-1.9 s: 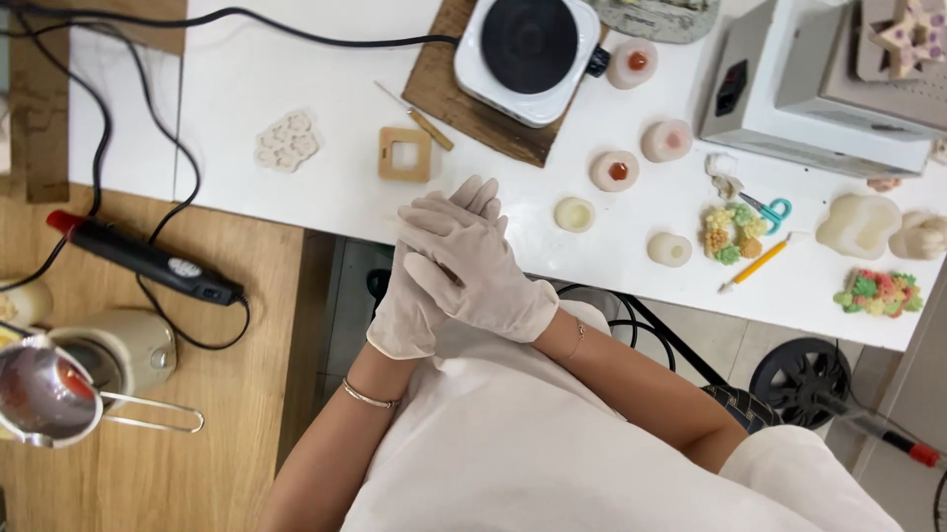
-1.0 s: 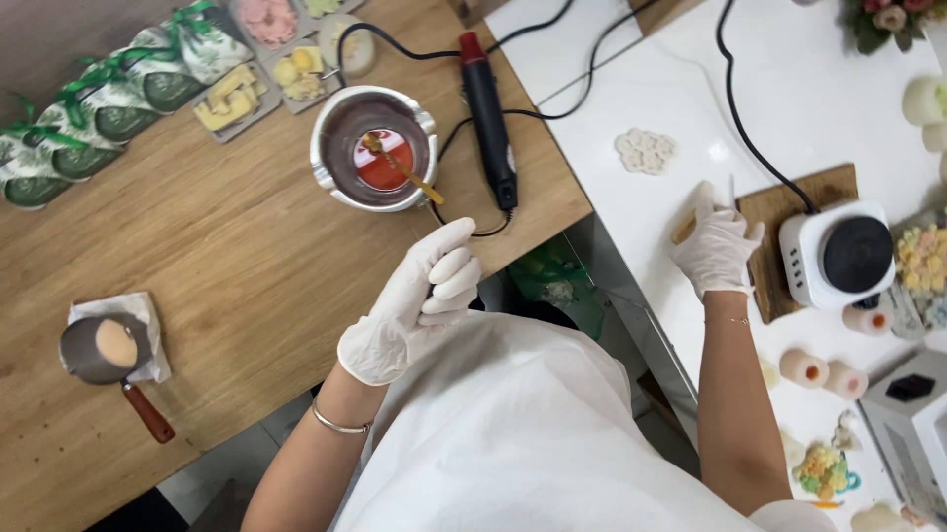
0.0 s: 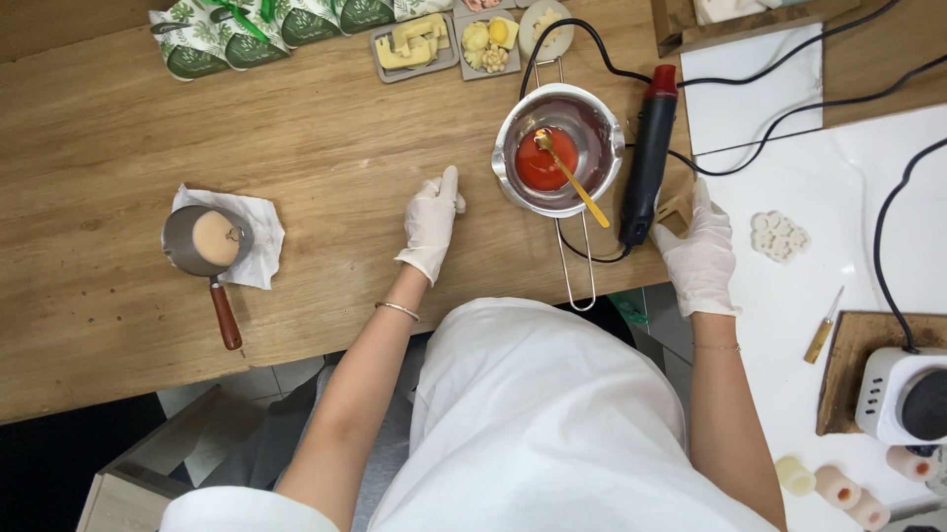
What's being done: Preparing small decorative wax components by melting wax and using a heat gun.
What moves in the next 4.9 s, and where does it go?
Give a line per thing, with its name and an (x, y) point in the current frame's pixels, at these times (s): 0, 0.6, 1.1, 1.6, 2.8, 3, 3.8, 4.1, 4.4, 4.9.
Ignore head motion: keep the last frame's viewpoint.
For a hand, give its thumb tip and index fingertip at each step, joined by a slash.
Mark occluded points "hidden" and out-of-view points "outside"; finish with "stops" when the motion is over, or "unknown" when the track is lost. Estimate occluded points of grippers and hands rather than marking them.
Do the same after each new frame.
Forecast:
white silicone flower mold: (778, 235) (778, 235) (778, 235) (768, 228) (483, 248) (486, 255) stops
gold stirring spoon: (573, 179) (573, 179) (573, 179) (573, 179) (562, 174) (574, 146) (578, 151) (596, 138) (583, 165) (587, 174)
left hand: (452, 173)/(459, 203) (483, 185)/(472, 178) (480, 198)/(470, 160) (464, 228)/(449, 192) (482, 263)/(459, 245) (472, 268)/(443, 245) (442, 283)/(378, 283) (452, 287)/(378, 282) stops
right hand: (651, 232)/(699, 179) (750, 314)/(779, 302) (813, 328)/(820, 334) (768, 254)/(810, 211) (586, 236)/(569, 204) (609, 172)/(593, 155) (615, 167)/(615, 157) (615, 166)/(616, 157) (611, 162)/(608, 155) (622, 178)/(613, 170)

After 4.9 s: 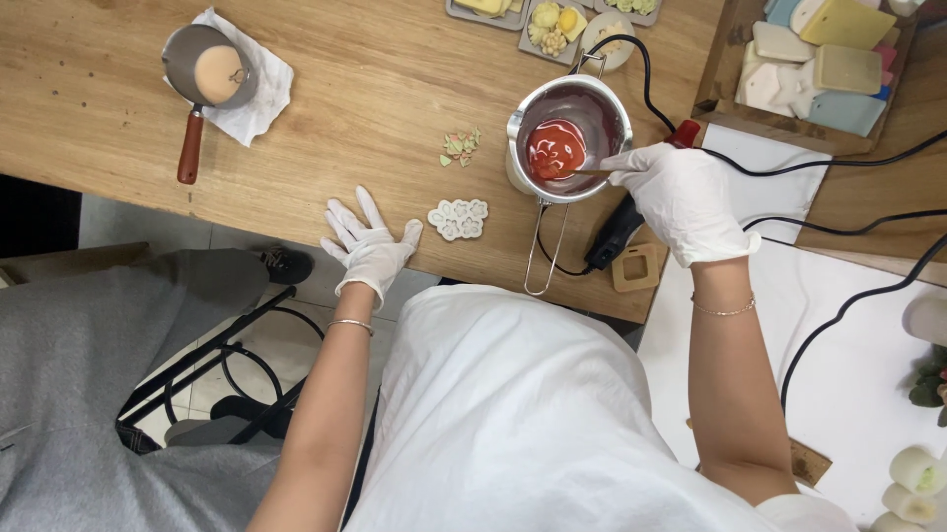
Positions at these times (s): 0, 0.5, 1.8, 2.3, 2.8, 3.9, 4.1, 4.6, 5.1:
gold stirring spoon: (586, 173) (598, 158) stops
left hand: (422, 226)/(355, 188) (421, 225)/(354, 187) (427, 224)/(359, 189) (356, 174)/(361, 199) unknown
right hand: (613, 179)/(609, 170) (624, 150)/(651, 113) (632, 273)/(613, 271) (669, 467)/(661, 454) outside outside outside outside/(707, 527) (654, 326)/(650, 293)

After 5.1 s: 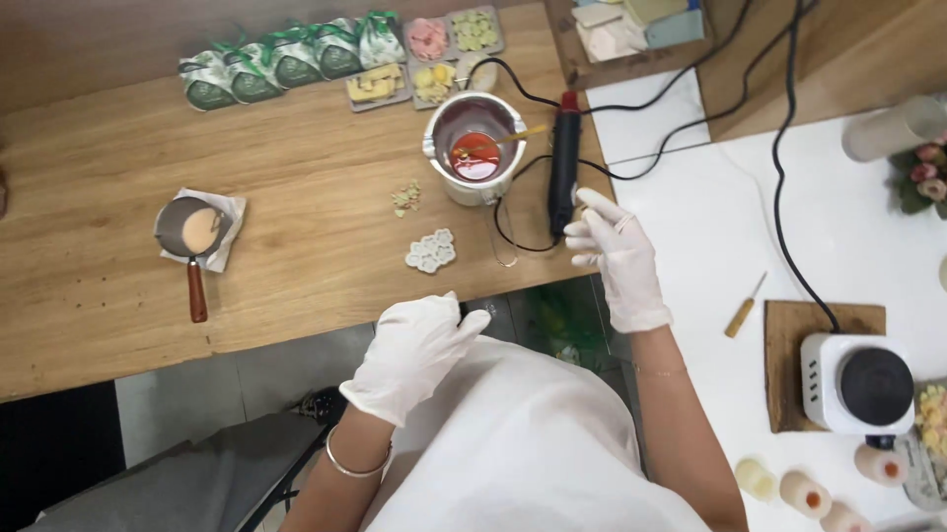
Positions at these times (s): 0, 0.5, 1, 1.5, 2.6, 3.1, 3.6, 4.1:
gold stirring spoon: (503, 140) (488, 129) (461, 84) (507, 9) stops
black heat gun with red tip: (564, 163) (564, 163) (564, 163) (564, 163) (686, 122) (635, 9) (601, 10) (647, 1)
left hand: (446, 341)/(465, 324) (457, 280)/(441, 264) (495, 215)/(473, 214) (501, 196)/(512, 210) (493, 208)/(516, 220) (493, 199)/(521, 219) (513, 165)/(493, 171) (538, 141)/(561, 141)
right hand: (590, 216)/(578, 199) (527, 111)/(525, 114) (485, 131)/(477, 129) (556, 114)/(553, 91) (703, 50)/(681, 64) outside outside outside

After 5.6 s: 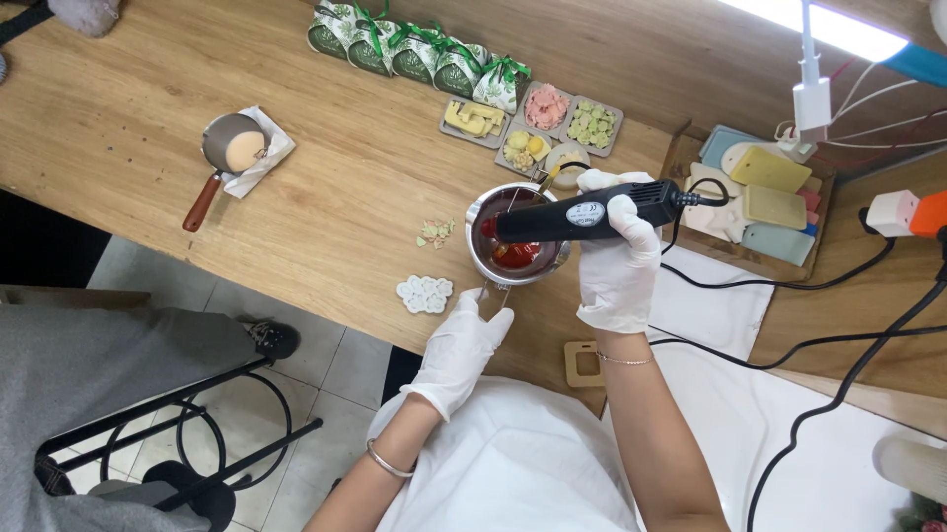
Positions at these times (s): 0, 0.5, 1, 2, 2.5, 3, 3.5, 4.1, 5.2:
black heat gun with red tip: (584, 214) (581, 210) (586, 210) (587, 208) (599, 206) (606, 210) (596, 208) (631, 230) (550, 165)
left hand: (508, 313)/(476, 292) (495, 313)/(479, 298) (495, 314)/(477, 296) (481, 305)/(452, 263) (489, 326)/(481, 277) (517, 316)/(487, 290) (514, 316)/(485, 291) (516, 315)/(488, 294) (507, 309)/(497, 308)
right hand: (616, 211)/(626, 180) (616, 205)/(624, 178) (619, 202)/(630, 176) (622, 202)/(626, 177) (632, 204)/(642, 175) (624, 214)/(646, 178) (617, 210)/(634, 176) (638, 232)/(650, 192) (528, 196)/(524, 157)

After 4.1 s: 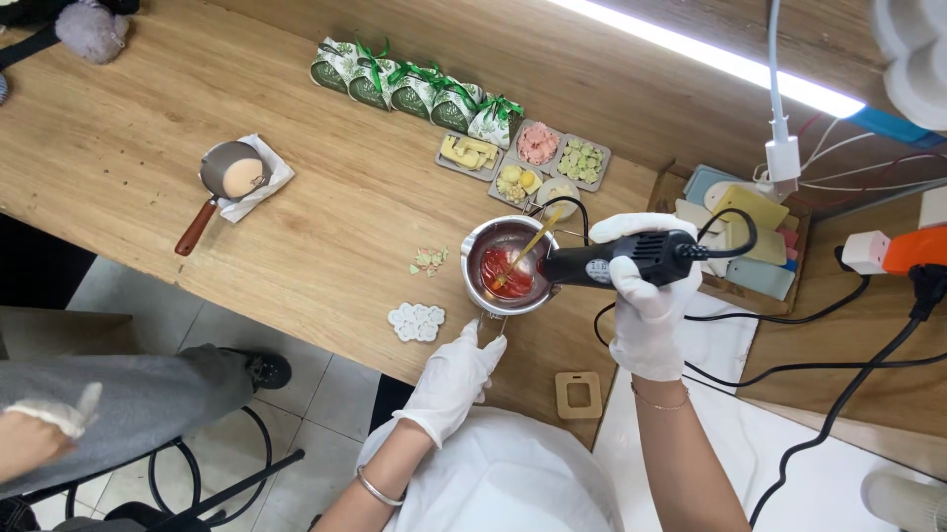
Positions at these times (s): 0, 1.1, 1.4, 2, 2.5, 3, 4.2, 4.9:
black heat gun with red tip: (614, 263) (533, 200) (512, 205) (513, 194) (488, 195) (486, 192) (488, 196) (491, 203)
steel melting pot with wire handle: (511, 265) (511, 262) (503, 261) (496, 252) (496, 251) (499, 254) (496, 252) (501, 258)
left hand: (504, 344)/(477, 323) (495, 338)/(485, 337) (483, 331)/(475, 337) (464, 323)/(444, 334) (433, 323)/(423, 311) (443, 310)/(424, 306) (437, 307)/(422, 308) (436, 318)/(427, 309)
right hand: (621, 265)/(632, 228) (516, 228)/(512, 192) (502, 232)/(498, 196) (501, 210)/(507, 176) (478, 193)/(494, 167) (479, 181)/(502, 163) (489, 177)/(509, 163) (489, 187)/(509, 170)

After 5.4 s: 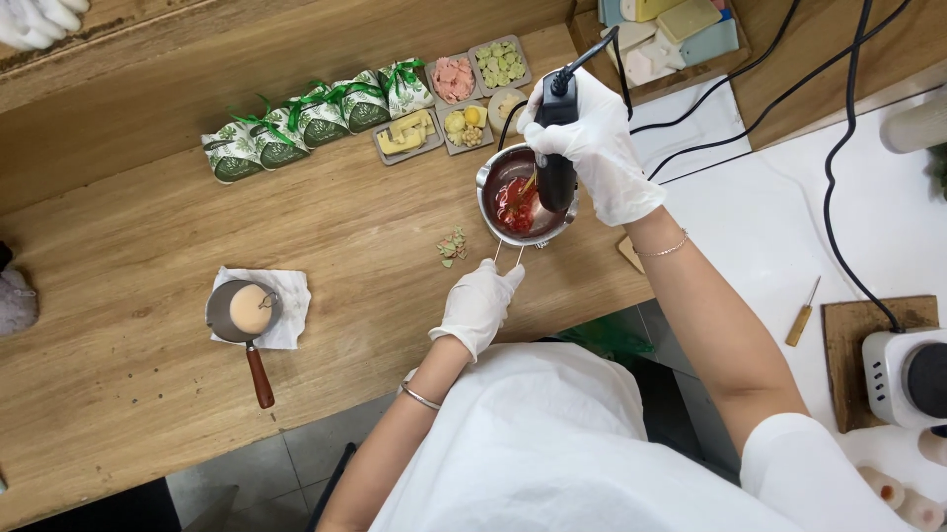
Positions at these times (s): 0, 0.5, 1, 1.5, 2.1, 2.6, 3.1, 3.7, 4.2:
gold stirring spoon: (528, 186) (528, 186) (528, 186) (528, 186) (528, 186) (528, 186) (528, 186) (561, 200) (529, 236)
black heat gun with red tip: (556, 142) (573, 111) (597, 102) (630, 87) (768, 134) (726, 159) stops
left hand: (518, 280)/(502, 281) (517, 270)/(493, 280) (518, 271)/(494, 281) (517, 269)/(495, 282) (522, 263)/(500, 277) (524, 260)/(503, 277) (525, 262)/(504, 278) (518, 263)/(501, 282) (516, 266)/(498, 285)
right hand: (532, 137)/(538, 109) (548, 101)/(556, 71) (576, 79)/(586, 58) (641, 40)/(636, 42) (876, 110)/(857, 113) (810, 173)/(780, 170) (697, 149)/(687, 150) (585, 190)/(571, 190) (544, 245)/(532, 228)

